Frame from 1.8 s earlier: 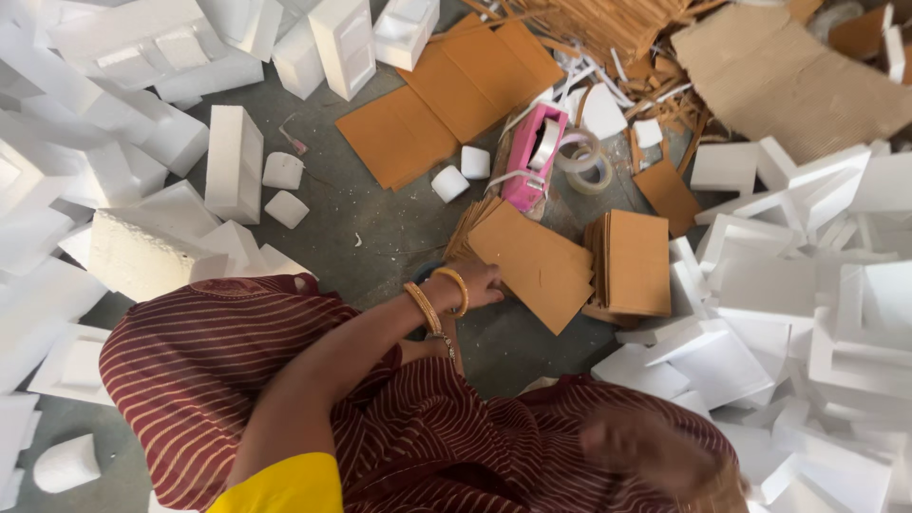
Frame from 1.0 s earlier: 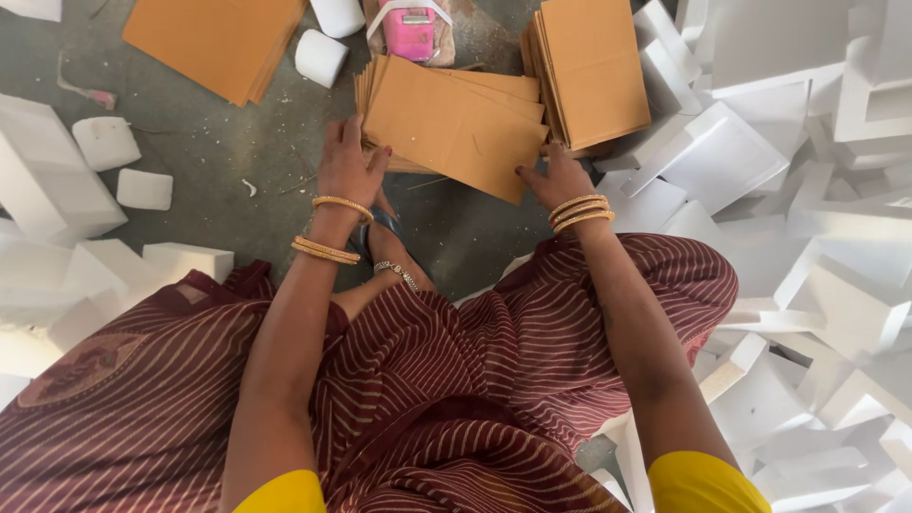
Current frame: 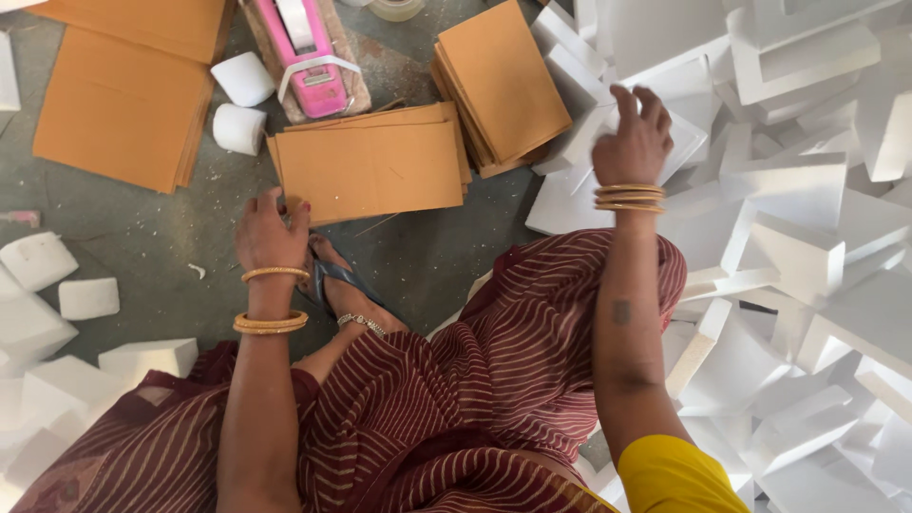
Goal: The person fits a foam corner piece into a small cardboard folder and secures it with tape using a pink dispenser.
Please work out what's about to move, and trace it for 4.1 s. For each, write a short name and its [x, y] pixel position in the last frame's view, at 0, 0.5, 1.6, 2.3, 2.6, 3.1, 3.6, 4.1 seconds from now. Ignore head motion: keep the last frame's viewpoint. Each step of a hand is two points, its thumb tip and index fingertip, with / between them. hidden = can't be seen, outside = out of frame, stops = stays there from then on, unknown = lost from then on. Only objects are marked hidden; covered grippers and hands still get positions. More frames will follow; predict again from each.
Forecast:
white foam corner piece: [664, 134] [607, 126] [380, 158] [378, 154] [378, 155] [379, 154] [378, 155] [366, 153]
long brown cardboard sheet: [370, 170] [366, 159] [330, 159] [327, 159] [326, 159] [329, 162] [349, 152] [341, 116]
left hand: [305, 206]/[279, 192] [301, 197]/[273, 185] [304, 191]/[278, 178] [313, 185]/[286, 171] [316, 191]/[276, 167] [306, 165]/[288, 159] [389, 170]/[336, 136] [371, 180]/[324, 141]
right hand: [607, 141]/[615, 88] [643, 136]/[631, 108] [386, 213]/[388, 116] [391, 213]/[377, 127] [394, 213]/[378, 130] [393, 215]/[379, 130] [397, 206]/[381, 145] [378, 208]/[358, 125]

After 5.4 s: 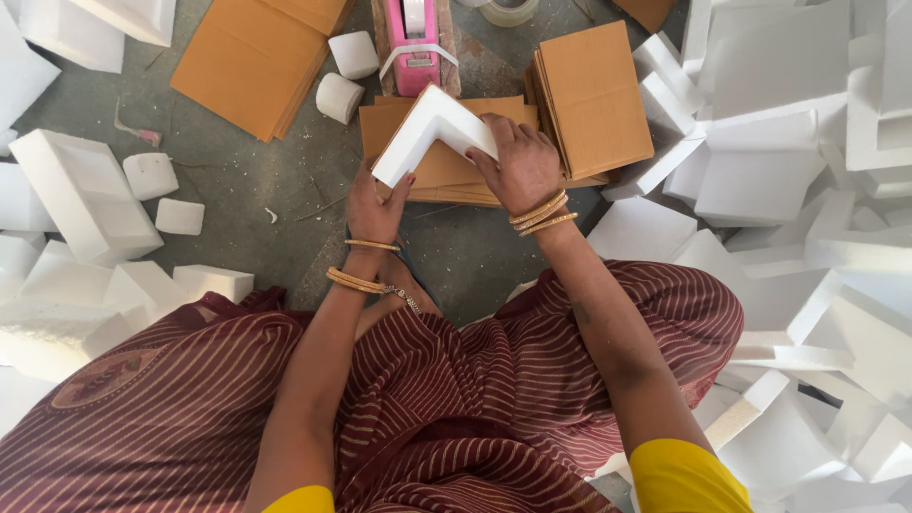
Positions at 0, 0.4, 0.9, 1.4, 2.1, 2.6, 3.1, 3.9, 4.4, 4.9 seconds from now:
white foam corner piece: [432, 125] [433, 128] [435, 147] [442, 147] [434, 111] [441, 100] [443, 107] [452, 111] [448, 109] [448, 104]
small creased cardboard sheet: [596, 100] [596, 100] [596, 100] [589, 90] [451, 148] [446, 157] stops
left hand: [411, 175]/[387, 158] [412, 176]/[374, 170] [422, 127]/[398, 94] [430, 129]/[410, 94] [433, 120]/[418, 92] [452, 122]/[416, 94] [417, 137]/[412, 99] [425, 121]/[439, 84] [440, 139]/[413, 102] [443, 116]/[429, 71]
right hand: [468, 151]/[487, 119] [466, 152]/[490, 127] [452, 170]/[479, 150] [548, 141]/[624, 72] [429, 218]/[472, 140] [425, 180]/[468, 127] [440, 183]/[455, 144] [456, 129]/[474, 83] [458, 138]/[469, 106] [456, 141]/[465, 110]

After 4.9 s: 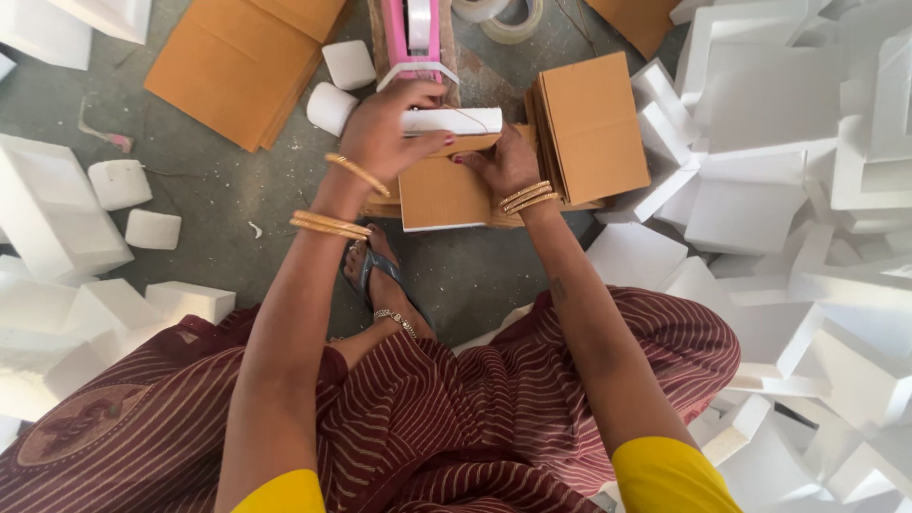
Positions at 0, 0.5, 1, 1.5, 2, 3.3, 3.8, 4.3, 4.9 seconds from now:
white foam corner piece: [452, 125] [449, 124] [455, 131] [441, 136] [434, 131] [429, 138] [435, 138] [433, 133] [440, 132]
small creased cardboard sheet: [446, 182] [446, 178] [448, 185] [436, 189] [434, 183] [421, 191] stops
left hand: [448, 139]/[436, 93] [272, 144]/[231, 72] [430, 156]/[427, 88] [417, 156]/[405, 122] [406, 168]/[383, 126] [405, 147]/[396, 113] [412, 154]/[402, 121] [409, 146]/[403, 117] [408, 145]/[407, 119]
right hand: [456, 161]/[466, 130] [458, 158]/[470, 133] [459, 163]/[473, 136] [443, 163]/[459, 130] [442, 158]/[458, 129] [429, 160]/[447, 128] [468, 81]/[461, 78] [445, 155]/[446, 156] [437, 153]/[444, 164]

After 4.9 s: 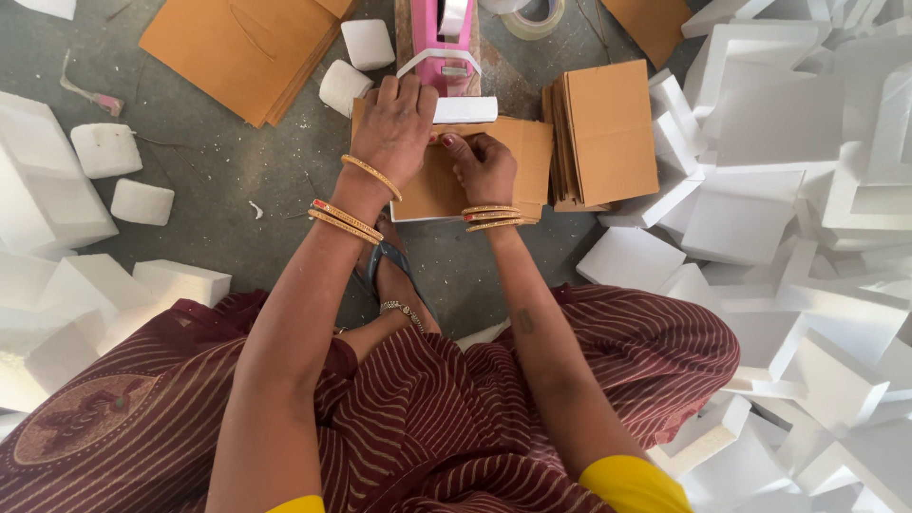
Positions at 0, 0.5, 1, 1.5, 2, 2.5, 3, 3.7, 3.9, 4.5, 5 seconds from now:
white foam corner piece: [455, 117] [457, 125] [459, 128] [463, 130] [460, 138] [460, 145] [463, 144] [463, 141] [467, 139] [464, 125] [462, 141]
left hand: [421, 128]/[423, 100] [427, 132]/[430, 101] [434, 141]/[434, 105] [436, 141]/[439, 105] [431, 137]/[431, 111] [432, 145]/[439, 123] [433, 140]/[441, 117] [435, 141]/[441, 115] [438, 137]/[443, 110] [438, 138]/[442, 97] [440, 159]/[434, 120]
right hand: [449, 138]/[454, 151] [451, 145]/[481, 114] [481, 79]/[484, 42] [446, 80]/[467, 43] [446, 100]/[465, 49] [455, 95]/[453, 79] [454, 105]/[447, 87] [449, 107]/[452, 85] [460, 89]/[455, 70] [445, 153]/[446, 128] [453, 158]/[474, 123]

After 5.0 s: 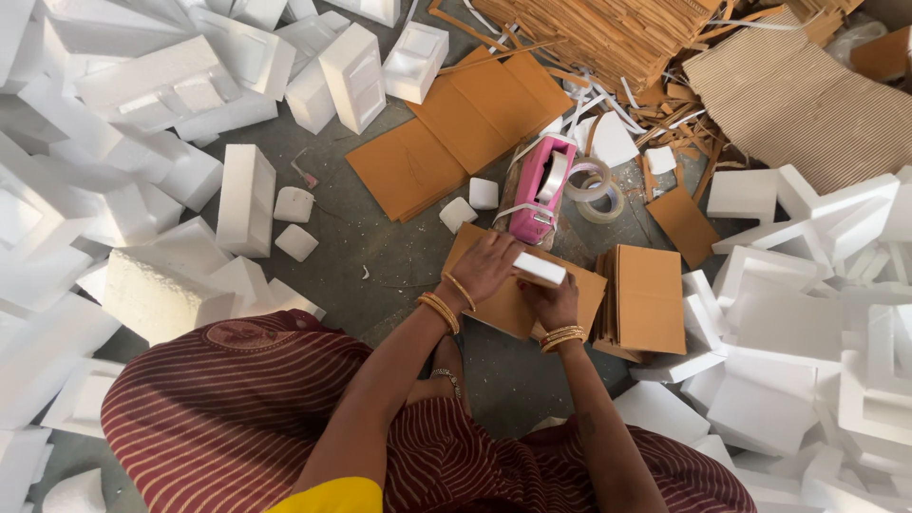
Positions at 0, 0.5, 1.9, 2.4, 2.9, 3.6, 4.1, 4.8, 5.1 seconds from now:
white foam corner piece: [534, 271] [519, 240] [516, 247] [523, 252] [512, 247] [516, 250] [520, 252] [521, 262] [516, 264]
small creased cardboard sheet: [504, 305] [512, 262] [501, 291] [504, 292] [502, 288] [496, 289] [500, 289] [501, 298] [501, 297]
left hand: [517, 275]/[521, 246] [487, 244]/[467, 222] [512, 249]/[512, 226] [511, 257]/[514, 231] [506, 267]/[495, 209] [495, 254]/[497, 225] [500, 250]/[502, 234] [503, 262]/[510, 235] [499, 273]/[497, 248]
right hand: [522, 286]/[544, 265] [531, 280]/[551, 270] [516, 257]/[525, 233] [520, 264]/[534, 232] [519, 262]/[536, 236] [518, 264]/[538, 239] [520, 264]/[538, 235] [521, 270]/[538, 244] [551, 246]/[537, 237]

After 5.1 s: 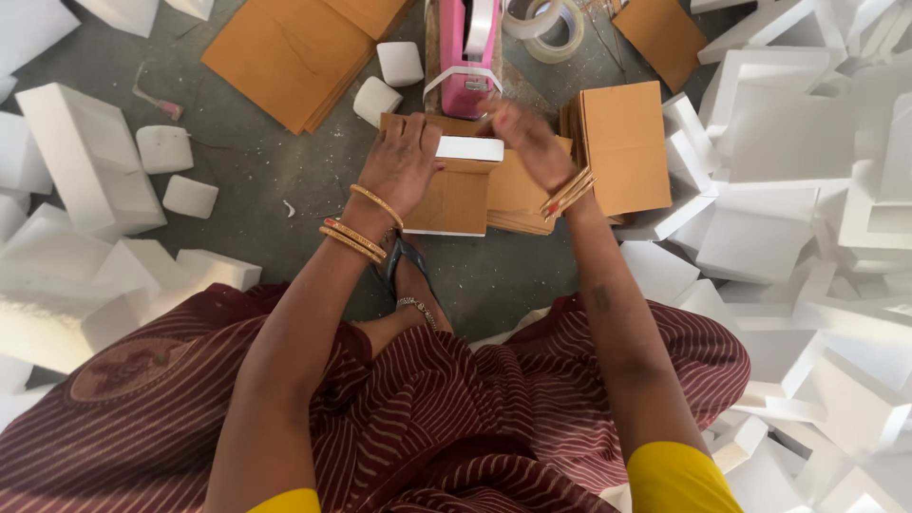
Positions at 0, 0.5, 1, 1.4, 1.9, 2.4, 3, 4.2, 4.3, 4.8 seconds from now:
white foam corner piece: [460, 152] [471, 155] [477, 148] [478, 150] [475, 156] [474, 171] [476, 166] [479, 191] [478, 189] [484, 195]
small creased cardboard sheet: [450, 198] [458, 202] [452, 201] [451, 204] [458, 206] [459, 214] [462, 207] [464, 224] [462, 223] [462, 231]
left hand: [442, 168]/[431, 136] [447, 171]/[440, 139] [453, 163]/[445, 130] [448, 165]/[443, 132] [440, 164]/[441, 135] [440, 176]/[441, 152] [441, 164]/[443, 148] [452, 191]/[457, 164] [452, 190]/[456, 162] [453, 188]/[463, 162]
right hand: [497, 120]/[480, 110] [486, 74]/[485, 88] [473, 196]/[474, 190] [470, 173]/[472, 182] [464, 181]/[493, 146] [494, 123]/[509, 90] [472, 112]/[490, 78] [469, 162]/[470, 137] [471, 168]/[470, 145] [472, 176]/[468, 152]

